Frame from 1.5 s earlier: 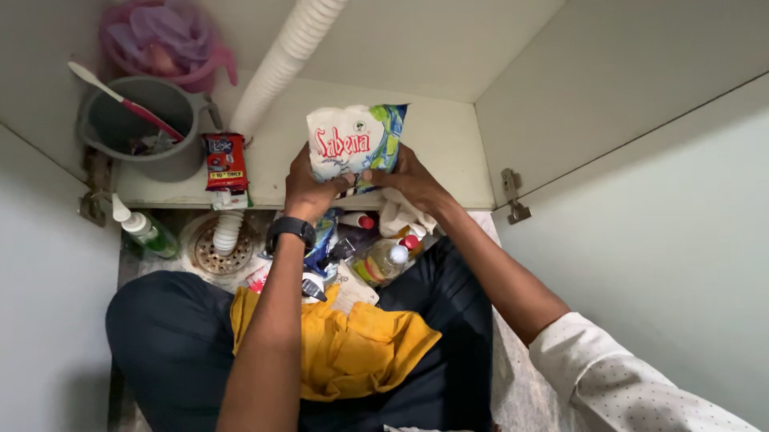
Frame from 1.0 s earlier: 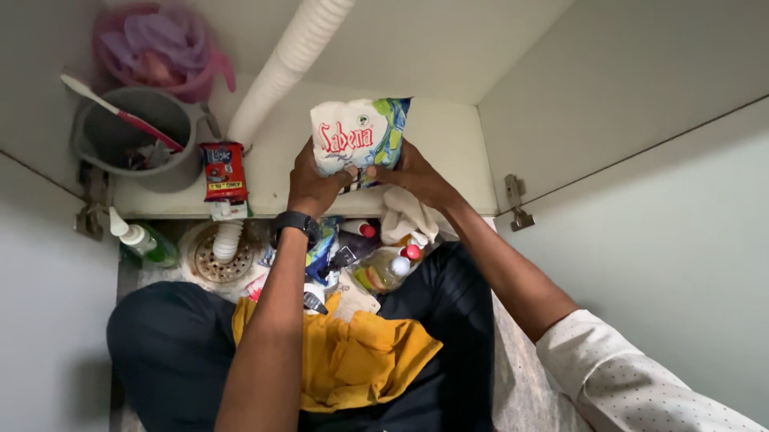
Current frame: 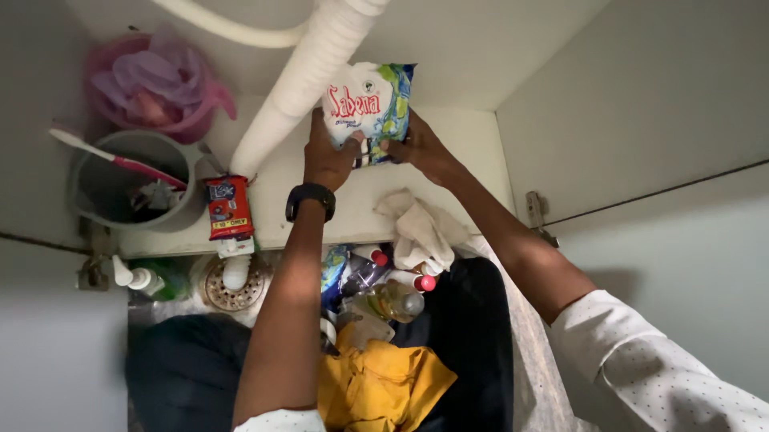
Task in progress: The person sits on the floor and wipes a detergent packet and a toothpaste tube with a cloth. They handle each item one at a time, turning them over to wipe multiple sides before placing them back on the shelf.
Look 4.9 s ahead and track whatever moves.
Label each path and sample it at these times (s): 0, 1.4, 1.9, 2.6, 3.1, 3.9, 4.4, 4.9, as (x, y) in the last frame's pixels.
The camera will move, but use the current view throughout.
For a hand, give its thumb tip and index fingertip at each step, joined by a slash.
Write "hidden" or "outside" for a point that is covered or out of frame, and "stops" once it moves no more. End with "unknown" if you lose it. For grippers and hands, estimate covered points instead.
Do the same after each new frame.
white Sabena detergent packet: (367, 112) (331, 83) (286, 82) (283, 100) stops
white Sabena detergent packet: (333, 274) (333, 274) (333, 274) (333, 274) (333, 274) (333, 274) (333, 274) (329, 297)
left hand: (358, 136)/(333, 108) (322, 77)/(300, 55) (328, 101)/(305, 83) (333, 130)/(304, 104) (339, 212)/(318, 178) (288, 371)/(258, 341) (303, 365)/(269, 331) (323, 352)/(306, 332)
right hand: (382, 145)/(385, 106) (355, 99)/(355, 63) (324, 91)/(337, 78) (333, 113)/(334, 91) (338, 204)/(323, 177) (341, 317)/(323, 289) (342, 318)/(322, 287) (359, 339)/(346, 333)

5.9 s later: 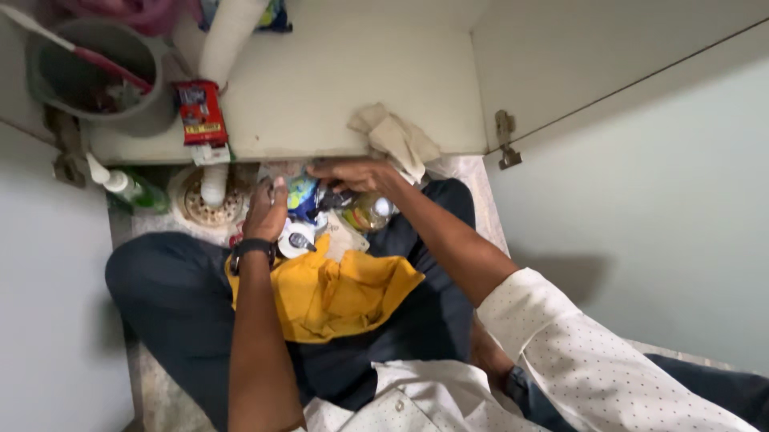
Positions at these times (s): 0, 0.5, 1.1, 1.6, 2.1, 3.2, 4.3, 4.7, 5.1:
white Sabena detergent packet: (297, 194) (292, 196) (289, 180) (291, 186) (290, 184) (274, 156) (305, 111) (296, 83) (282, 63)
off-white wiping cloth: (395, 139) (395, 139) (395, 139) (395, 139) (395, 139) (395, 139) (395, 139) (381, 142) (385, 115)
left hand: (277, 183)/(268, 178) (260, 169)/(256, 173) (292, 197)/(276, 159) (291, 203)/(282, 182) (268, 190)/(259, 172) (199, 158)/(221, 151) (303, 138)/(280, 101) (295, 109)/(267, 79) (287, 90)/(258, 58)
right hand: (307, 172)/(310, 173) (313, 194)/(308, 198) (314, 172)/(291, 152) (310, 143)/(317, 138) (311, 171)/(308, 168) (301, 135)/(287, 125) (336, 59)/(326, 42) (367, 132)/(358, 104) (409, 103)/(391, 54)

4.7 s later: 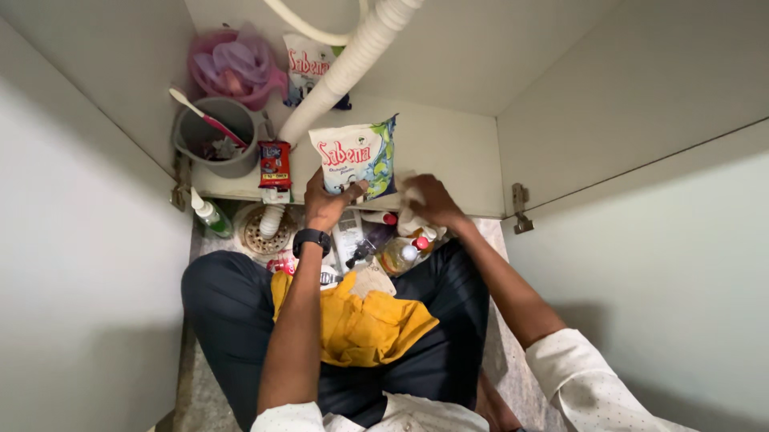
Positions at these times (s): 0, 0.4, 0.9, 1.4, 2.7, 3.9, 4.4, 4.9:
white Sabena detergent packet: (356, 160) (350, 146) (357, 148) (365, 124) (324, 176) (317, 261) (349, 242) (346, 245)
off-white wiping cloth: (415, 206) (420, 185) (400, 150) (392, 145) (419, 195) (406, 217) (412, 223) (423, 211)
left hand: (365, 185)/(348, 165) (364, 175)/(348, 154) (365, 163)/(352, 144) (354, 146)/(349, 131) (344, 152)/(353, 139) (316, 210)/(301, 184) (291, 211)/(334, 188) (287, 217)/(332, 195)
right hand: (408, 202)/(403, 181) (440, 183)/(430, 151) (395, 186)/(409, 147) (382, 180)/(386, 137) (403, 169)/(403, 147) (387, 200)/(399, 169) (398, 204)/(406, 189) (416, 194)/(425, 179)

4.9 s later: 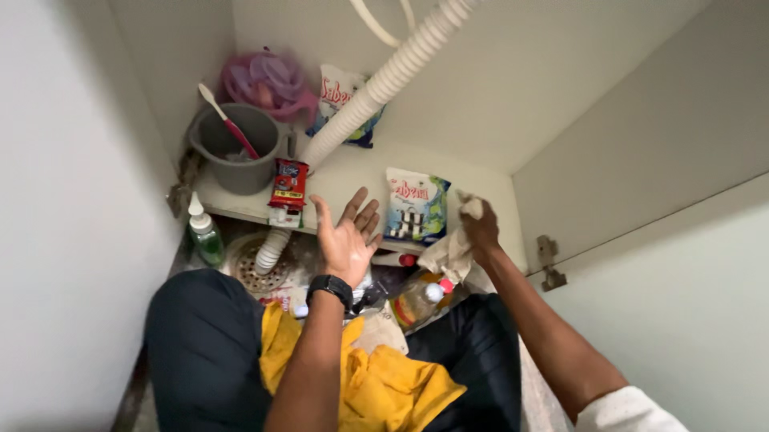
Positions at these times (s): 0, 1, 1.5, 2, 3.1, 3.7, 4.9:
off-white wiping cloth: (452, 246) (401, 209) (383, 215) (374, 219) (391, 224) (399, 234) (396, 211)
left hand: (311, 198)/(367, 188) (317, 196)/(376, 178) (320, 188)/(346, 181) (315, 172)/(361, 161) (379, 210)/(358, 198) (379, 193)/(369, 183) (400, 174)/(409, 149)
right hand: (460, 209)/(471, 194) (400, 206)/(400, 195) (392, 206)/(380, 211) (397, 235)/(377, 209) (429, 198)/(421, 190) (438, 197)/(431, 191) (392, 241)/(423, 201)

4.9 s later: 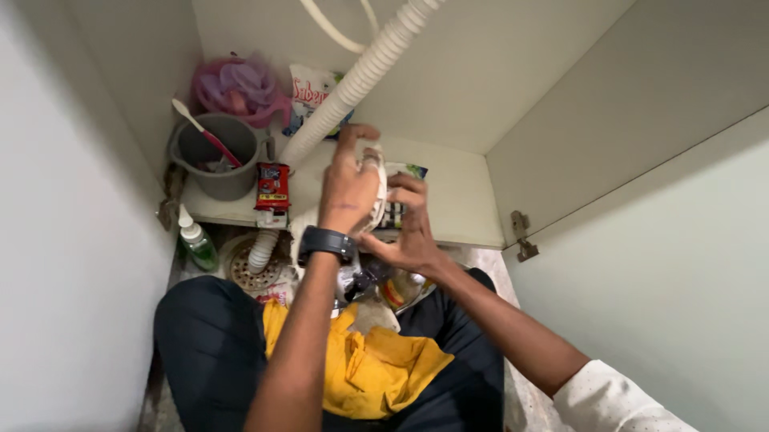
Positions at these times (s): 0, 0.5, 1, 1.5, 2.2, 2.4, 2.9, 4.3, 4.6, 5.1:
off-white wiping cloth: (367, 198) (390, 220) (388, 216) (392, 225) (401, 217) (398, 213) (416, 184) (452, 150) (445, 202) (442, 203)
left hand: (367, 162)/(373, 137) (386, 201)/(368, 174) (374, 180)/(370, 164) (373, 177)/(379, 170) (417, 176)/(402, 165) (385, 180)/(386, 165) (377, 166)/(363, 158) (363, 190)/(344, 182) (368, 200)/(352, 195) (381, 196)/(364, 199)
right hand: (366, 228)/(391, 187) (417, 165)/(414, 167) (415, 159)/(406, 153) (415, 183)/(405, 169) (413, 179)/(411, 170) (434, 176)/(417, 170) (456, 139)/(446, 139) (451, 165)/(458, 130) (452, 191)/(459, 169) (416, 202)/(428, 204)

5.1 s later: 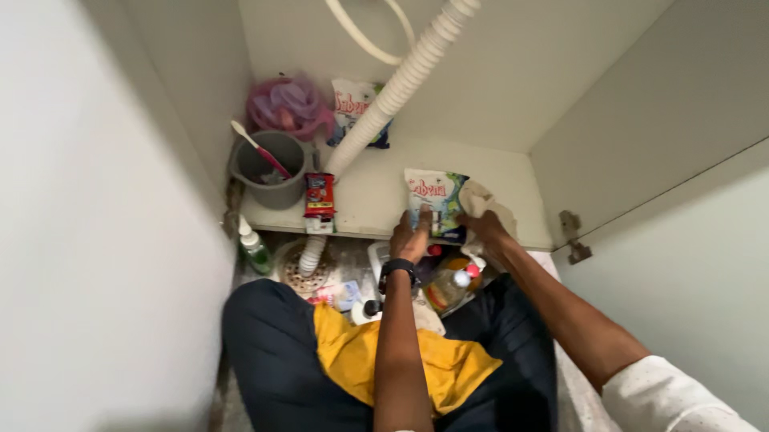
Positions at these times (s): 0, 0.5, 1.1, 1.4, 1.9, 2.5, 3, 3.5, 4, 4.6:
white Sabena detergent packet: (436, 204) (436, 204) (436, 204) (436, 204) (436, 204) (436, 204) (436, 204) (447, 200) (444, 178) (401, 204)
off-white wiping cloth: (485, 214) (423, 219) (419, 215) (427, 204) (430, 199) (487, 229) (468, 245) (466, 245) (462, 227) (462, 224)
left hand: (426, 209)/(408, 212) (419, 222)/(395, 198) (435, 239)/(417, 197) (403, 185)/(411, 183) (334, 192)/(377, 172) (247, 227)/(307, 195) (274, 224)/(323, 211) (290, 219)/(325, 216) (368, 205)/(368, 202) (389, 246)/(367, 217)
right hand: (459, 213)/(471, 215) (436, 237)/(430, 207) (442, 227)/(414, 204) (439, 219)/(418, 195) (446, 216)/(431, 171) (487, 197)/(499, 198) (449, 219)/(467, 226) (448, 220)/(465, 223) (446, 204)/(449, 189) (476, 168)/(471, 171)

